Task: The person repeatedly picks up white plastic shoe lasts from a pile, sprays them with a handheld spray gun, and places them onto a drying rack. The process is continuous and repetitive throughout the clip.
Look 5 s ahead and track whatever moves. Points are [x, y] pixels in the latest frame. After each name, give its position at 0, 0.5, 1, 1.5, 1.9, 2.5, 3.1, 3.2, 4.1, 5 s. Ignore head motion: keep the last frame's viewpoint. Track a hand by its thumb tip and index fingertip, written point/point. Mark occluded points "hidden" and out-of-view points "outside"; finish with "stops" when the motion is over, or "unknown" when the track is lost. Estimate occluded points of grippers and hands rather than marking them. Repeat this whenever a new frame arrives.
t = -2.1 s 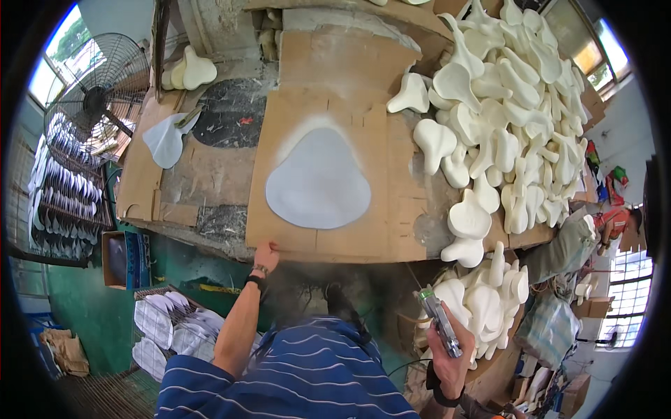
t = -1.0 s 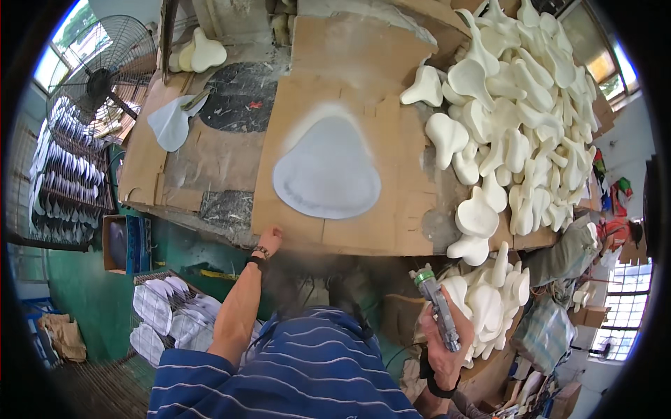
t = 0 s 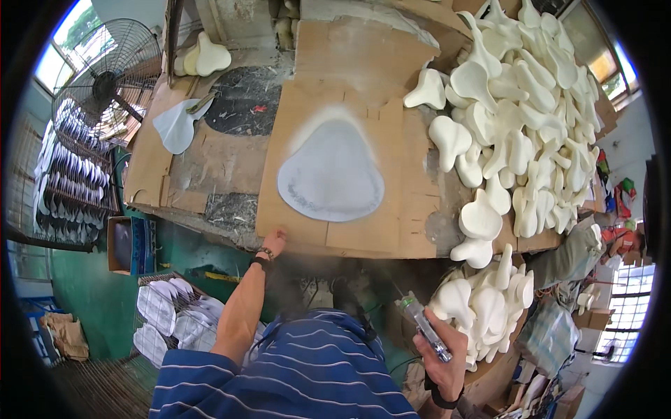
metal spray gun: [424, 326] [441, 329] [407, 336] [411, 356] [389, 316] [429, 276] [353, 210] [349, 196] [361, 186] [364, 141]
grey fabric saddle cover: [331, 175] [331, 175] [331, 175] [331, 175] [331, 175] [331, 175] [350, 147] [342, 138] [186, 206] [219, 342]
left hand: [280, 239]/[283, 233] [278, 238]/[281, 232] [279, 239]/[282, 232] [281, 239]/[285, 236] [277, 233]/[277, 226] [287, 203]/[278, 193] [317, 136]/[323, 128] [310, 128]/[315, 119] [169, 239]/[163, 217] [213, 364]/[211, 362]
right hand: [418, 339]/[430, 310] [431, 336]/[447, 309] [401, 348]/[410, 324] [399, 365]/[411, 343] [386, 331]/[397, 302] [420, 285]/[432, 261] [354, 219]/[355, 208] [349, 203]/[352, 195] [365, 197]/[368, 200] [351, 155]/[358, 149]

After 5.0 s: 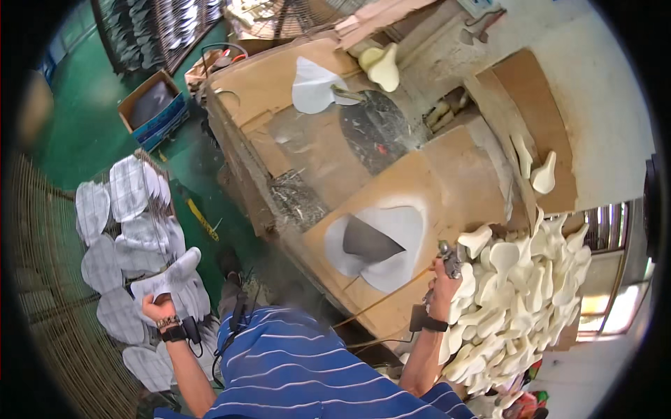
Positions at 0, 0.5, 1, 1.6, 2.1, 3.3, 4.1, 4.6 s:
metal spray gun: [450, 260] [333, 306] [323, 295] [266, 294] [284, 315] [373, 341] [361, 345] [359, 345]
grey fabric saddle cover: [168, 279] [167, 299] [178, 371] [150, 386] [140, 370] hidden hidden hidden
grey fabric saddle cover: [367, 244] [367, 244] [367, 244] [367, 244] [367, 244] [348, 240] [360, 236] [366, 239]
left hand: [150, 295]/[150, 292] [171, 322]/[170, 320] [192, 393]/[188, 386] [162, 389]/[159, 382] [233, 293]/[233, 288] [342, 233]/[333, 224] [366, 268]/[376, 244] [371, 260]/[377, 252]
right hand: [436, 261]/[440, 259] [333, 318]/[329, 304] [330, 303]/[326, 296] [267, 305]/[264, 289] [286, 327]/[284, 315] [368, 347]/[378, 336] [357, 350]/[367, 342] [355, 350]/[367, 342]

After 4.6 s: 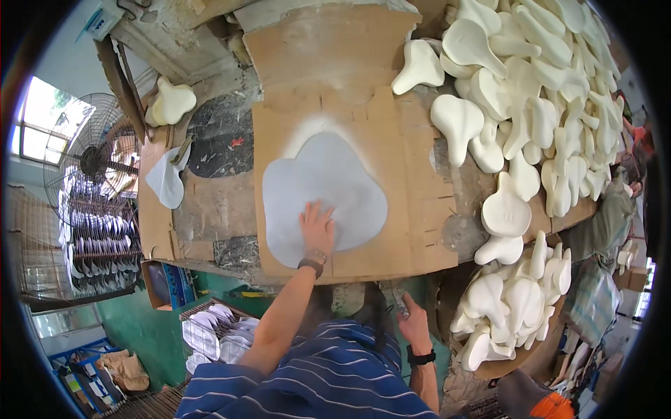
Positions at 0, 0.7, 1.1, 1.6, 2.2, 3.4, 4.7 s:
metal spray gun: [401, 305] [407, 308] [414, 306] [441, 321] [426, 390] [391, 395] [404, 378]
grey fabric saddle cover: [315, 208] [330, 202] [329, 195] stops
left hand: [334, 222]/[331, 209] [338, 221]/[321, 195] [332, 206]/[318, 181] [319, 234]/[299, 211] [316, 238]/[296, 214] [290, 310]/[285, 309] [293, 314]/[290, 314]
right hand: [399, 314]/[407, 294] [405, 317]/[413, 297] [411, 315]/[419, 295] [434, 336]/[445, 306] [419, 399]/[435, 374] [386, 406]/[393, 380] [401, 386]/[411, 359]

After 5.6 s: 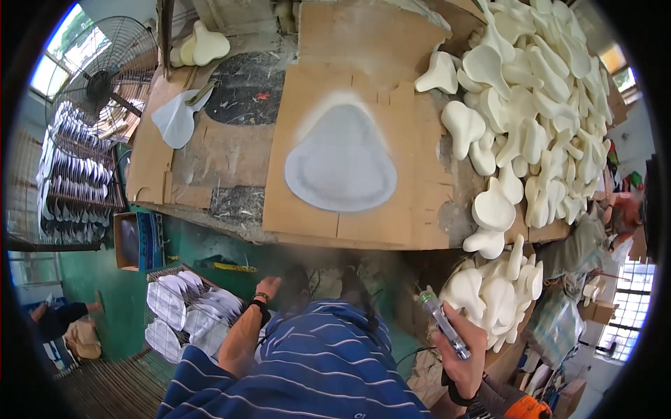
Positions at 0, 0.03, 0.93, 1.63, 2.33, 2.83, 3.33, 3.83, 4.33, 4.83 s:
metal spray gun: [443, 324] [443, 323] [449, 302] [444, 335] [452, 304] [435, 287] [392, 275] [275, 325] [239, 322] [274, 314]
grey fabric saddle cover: [341, 162] [341, 162] [341, 162] [341, 162] [343, 156] [328, 66] [191, 280] [233, 389] [240, 405] [243, 395]
left hand: [280, 279]/[276, 279] [280, 278]/[276, 279] [275, 273]/[272, 274] [295, 193]/[290, 188] [307, 169]/[310, 164] [269, 92]/[285, 57] [200, 336]/[183, 308] [241, 398]/[233, 394] [254, 410]/[254, 405] [210, 314]/[211, 307]
right hand: [438, 332]/[448, 302] [438, 335]/[445, 306] [437, 319]/[454, 285] [441, 341]/[451, 316] [446, 313]/[456, 289] [429, 298]/[435, 272] [393, 290]/[390, 273] [280, 337]/[283, 323] [248, 335]/[253, 321] [275, 329]/[284, 310]

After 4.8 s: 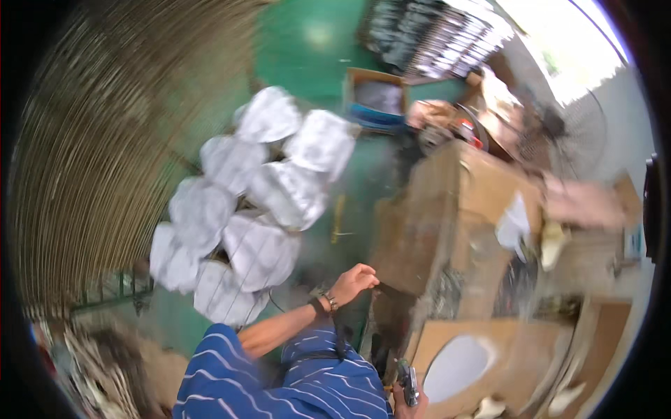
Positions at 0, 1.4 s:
left hand: [370, 277]/[373, 274] [438, 391]/[440, 369]

